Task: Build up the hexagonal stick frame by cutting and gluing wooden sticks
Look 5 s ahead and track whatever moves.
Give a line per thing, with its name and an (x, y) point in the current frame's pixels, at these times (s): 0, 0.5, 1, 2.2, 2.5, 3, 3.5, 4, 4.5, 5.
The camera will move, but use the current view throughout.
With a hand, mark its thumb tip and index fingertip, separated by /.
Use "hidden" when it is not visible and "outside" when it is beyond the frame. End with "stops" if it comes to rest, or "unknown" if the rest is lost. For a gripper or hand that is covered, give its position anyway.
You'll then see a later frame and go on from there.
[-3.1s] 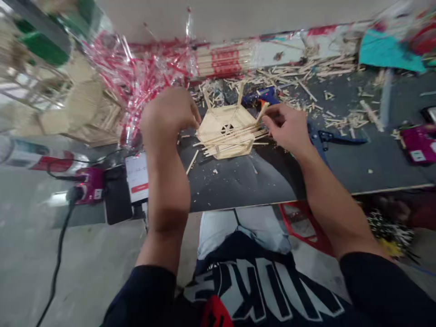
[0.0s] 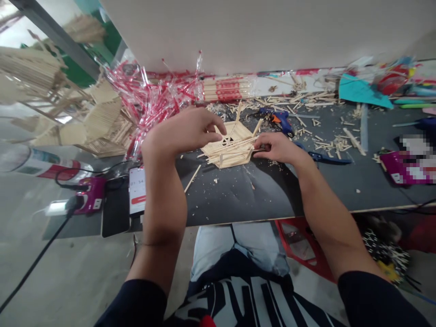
long wooden stick: (243, 142) (274, 141) (358, 189) (242, 142) (237, 146) (237, 148) (245, 147) (242, 148) (248, 173) (259, 172)
left hand: (220, 138)/(223, 137) (217, 155)/(219, 158) (219, 193)/(223, 193) (223, 157)/(222, 149) (224, 152)/(223, 149) (223, 152)/(221, 151) (222, 151)/(219, 152) (222, 153)/(219, 149) (222, 159)/(217, 161) (180, 167)/(180, 166)
right hand: (253, 156)/(253, 154) (273, 144)/(273, 145) (375, 177)/(350, 167) (233, 149)/(230, 151) (229, 150)/(227, 150) (230, 150)/(227, 152) (251, 148)/(247, 148) (251, 151)/(252, 152) (257, 169)/(256, 171) (267, 177)/(264, 178)

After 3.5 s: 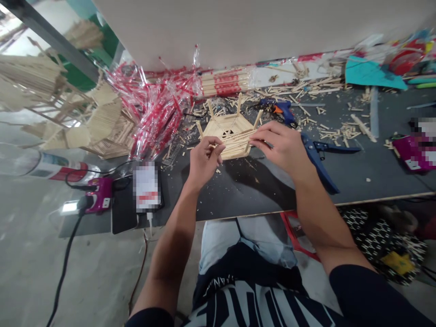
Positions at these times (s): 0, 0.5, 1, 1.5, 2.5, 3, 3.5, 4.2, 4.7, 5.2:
long wooden stick: (244, 138) (242, 140) (250, 164) (257, 163) stops
clear plastic ruler: hidden hidden hidden hidden hidden hidden hidden (142, 148) (258, 183) (294, 142)
left hand: (222, 146)/(220, 147) (223, 148)/(220, 143) (223, 154)/(219, 156) (181, 163)/(181, 163) (174, 165)/(169, 163) (167, 159)/(166, 156) (165, 157)/(164, 161) (126, 176)/(120, 170) (252, 229)/(260, 224) (210, 161)/(213, 159)
right hand: (252, 141)/(248, 141) (252, 143)/(253, 145) (259, 162)/(259, 165) (270, 169)/(267, 171) (270, 167)/(268, 171) (271, 166)/(268, 170) (271, 164)/(269, 169) (274, 165)/(271, 167) (251, 185)/(247, 172) (284, 134)/(275, 130)

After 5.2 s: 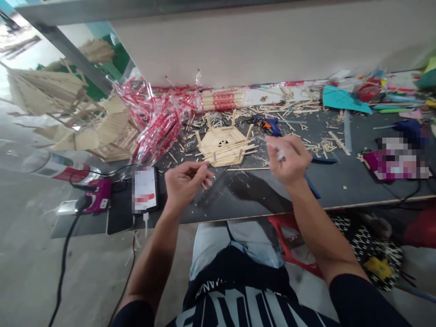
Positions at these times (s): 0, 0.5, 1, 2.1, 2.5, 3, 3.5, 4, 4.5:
clear plastic ruler: (278, 152) (283, 125) (284, 126) (255, 153) (254, 153) (255, 153) (255, 152) (254, 172) (249, 175)
left hand: (207, 165)/(209, 164) (209, 155)/(206, 159) (217, 159)/(217, 158) (218, 156)/(218, 155) (218, 155)/(217, 156) (218, 155)/(217, 156) (218, 154)/(217, 155) (217, 156)/(217, 154) (216, 157)/(217, 158)
right hand: (269, 144)/(263, 142) (282, 127)/(278, 136) (281, 128)/(282, 134) (244, 159)/(248, 158) (259, 141)/(253, 155) (259, 141)/(252, 155) (255, 141)/(253, 155) (250, 160)/(253, 166) (243, 153)/(240, 148)

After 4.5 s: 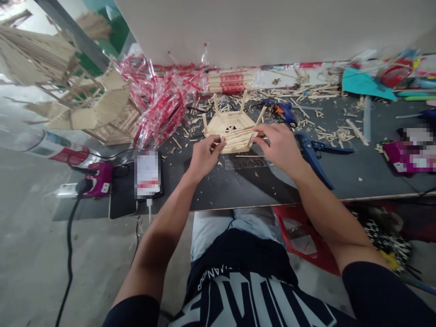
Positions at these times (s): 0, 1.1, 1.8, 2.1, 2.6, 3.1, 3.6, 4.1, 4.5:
bunch of thin wooden sticks: (237, 137) (235, 138) (230, 140) (228, 136) (232, 134) (231, 133) (230, 134) (230, 138) (229, 138)
left hand: (223, 143)/(223, 144) (226, 157)/(222, 139) (212, 144)/(214, 145) (204, 141)/(206, 138) (204, 143)/(203, 136) (206, 143)/(207, 136) (212, 140)/(213, 135) (211, 143)/(212, 138) (205, 140)/(211, 139)
right hand: (253, 138)/(249, 133) (251, 152)/(249, 134) (248, 138)/(240, 129) (246, 136)/(241, 130) (258, 140)/(258, 132) (249, 137)/(255, 130) (247, 134)/(246, 125) (243, 138)/(244, 131) (243, 137)/(245, 130)

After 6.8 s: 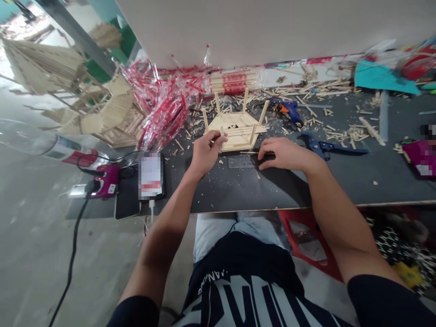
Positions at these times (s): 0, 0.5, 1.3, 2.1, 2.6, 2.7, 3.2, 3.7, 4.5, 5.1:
clear plastic ruler: (258, 162) (259, 162) (260, 123) (263, 122) (263, 121) stops
left hand: (223, 138)/(225, 142) (223, 129)/(223, 136) (225, 125)/(228, 132) (225, 125)/(228, 133) (225, 123)/(227, 131) (225, 123)/(228, 130) (224, 122)/(227, 129) (225, 121)/(228, 128) (226, 123)/(228, 130) (225, 125)/(227, 132)
right hand: (259, 168)/(260, 163) (260, 166)/(260, 163) (252, 122)/(257, 122) (248, 122)/(258, 120) (248, 120)/(258, 118) (250, 119)/(259, 116) (249, 145)/(263, 148) (253, 123)/(260, 128) (254, 127)/(261, 130) (256, 126)/(261, 128)

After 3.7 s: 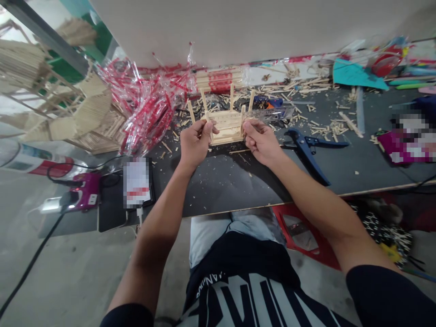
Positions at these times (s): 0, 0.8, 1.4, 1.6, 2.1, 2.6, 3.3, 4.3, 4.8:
clear plastic ruler: (253, 118) (253, 119) (253, 119) (253, 119) (254, 118) (253, 118) (253, 119) (258, 129) (290, 176)
left hand: (212, 121)/(216, 127) (213, 123)/(216, 129) (213, 124)/(215, 132) (213, 125)/(216, 132) (212, 124)/(214, 131) (213, 124)/(214, 129) (212, 124)/(214, 129) (215, 135)/(215, 143) (209, 147)/(213, 135)
right hand: (241, 121)/(248, 127) (242, 125)/(249, 128) (243, 124)/(249, 127) (243, 124)/(248, 127) (242, 123)/(247, 128) (243, 123)/(248, 127) (243, 125)/(250, 128) (244, 132)/(252, 135) (274, 180)/(275, 186)

